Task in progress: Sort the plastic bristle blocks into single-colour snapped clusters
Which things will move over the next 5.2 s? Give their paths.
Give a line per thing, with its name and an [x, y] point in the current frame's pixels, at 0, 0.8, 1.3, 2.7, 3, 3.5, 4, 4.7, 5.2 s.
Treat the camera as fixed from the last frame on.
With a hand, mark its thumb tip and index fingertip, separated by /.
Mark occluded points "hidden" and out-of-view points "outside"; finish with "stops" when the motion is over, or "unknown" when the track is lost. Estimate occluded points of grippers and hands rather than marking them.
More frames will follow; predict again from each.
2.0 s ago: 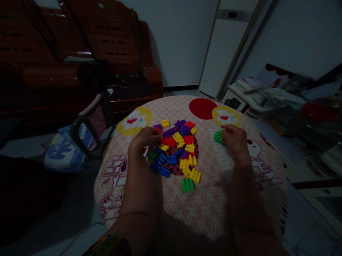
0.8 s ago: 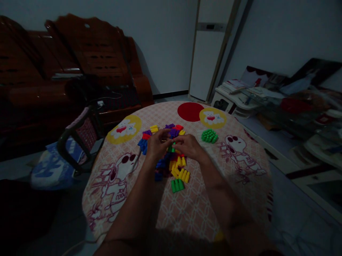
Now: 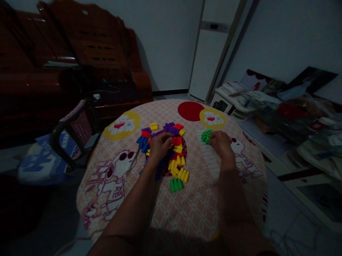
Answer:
green bristle block: [176, 185] [176, 185] hidden [212, 139] hidden hidden hidden hidden hidden
yellow bristle block: [178, 149] [178, 149] [178, 149] [178, 149] [178, 149] [180, 151] [196, 144] [232, 139] [234, 137]
yellow bristle block: [166, 139] [166, 139] [166, 139] [166, 139] [166, 139] [167, 139] [174, 133] [220, 146] [218, 143]
left hand: [172, 139]/[173, 137] [150, 134]/[152, 132] [138, 134]/[140, 131] [140, 133]/[141, 130] [141, 133]/[143, 130] [164, 140]/[166, 133] [174, 135]/[174, 132] [218, 148]/[221, 145] [215, 144]/[218, 141]
right hand: [212, 140]/[209, 140] [166, 172]/[166, 173] [171, 189]/[169, 188] [214, 139]/[211, 138] [181, 146]/[179, 146] [180, 154]/[181, 148] [195, 145]/[199, 143] [232, 140]/[235, 141] [233, 136]/[235, 133]

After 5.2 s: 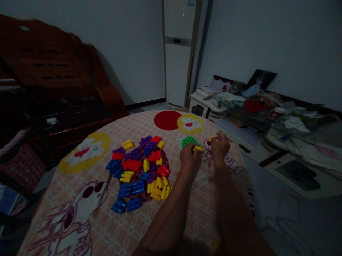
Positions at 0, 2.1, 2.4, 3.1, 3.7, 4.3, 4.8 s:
yellow bristle block: [198, 149] [210, 141] [210, 141] [210, 141] [210, 141] [210, 141] hidden
yellow bristle block: hidden hidden hidden [153, 163] [158, 162] [200, 156] [211, 145]
bunch of yellow bristle blocks: [159, 188] [159, 188] [150, 190] [134, 183] stops
left hand: [196, 150]/[198, 147] [202, 165]/[205, 162] [174, 187]/[177, 182] [131, 154]/[133, 150] [158, 166]/[156, 163] [200, 160]/[199, 149] [212, 149]/[210, 140]
right hand: [211, 138]/[212, 135] [218, 141]/[216, 143] [217, 141]/[215, 143] [217, 142]/[215, 143] [218, 141]/[216, 143] stops

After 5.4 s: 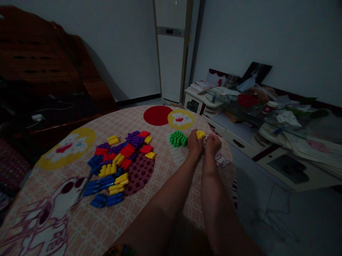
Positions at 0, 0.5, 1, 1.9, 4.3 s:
yellow bristle block: [119, 159] [119, 159] [119, 159] [121, 162] [201, 136]
left hand: [199, 139]/[198, 130] [199, 139]/[198, 132] [200, 143]/[199, 131] [119, 164]/[126, 159] [201, 142]/[202, 140]

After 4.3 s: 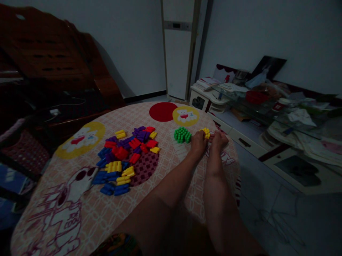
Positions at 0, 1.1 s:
left hand: [205, 139]/[206, 137] [126, 132]/[125, 130]

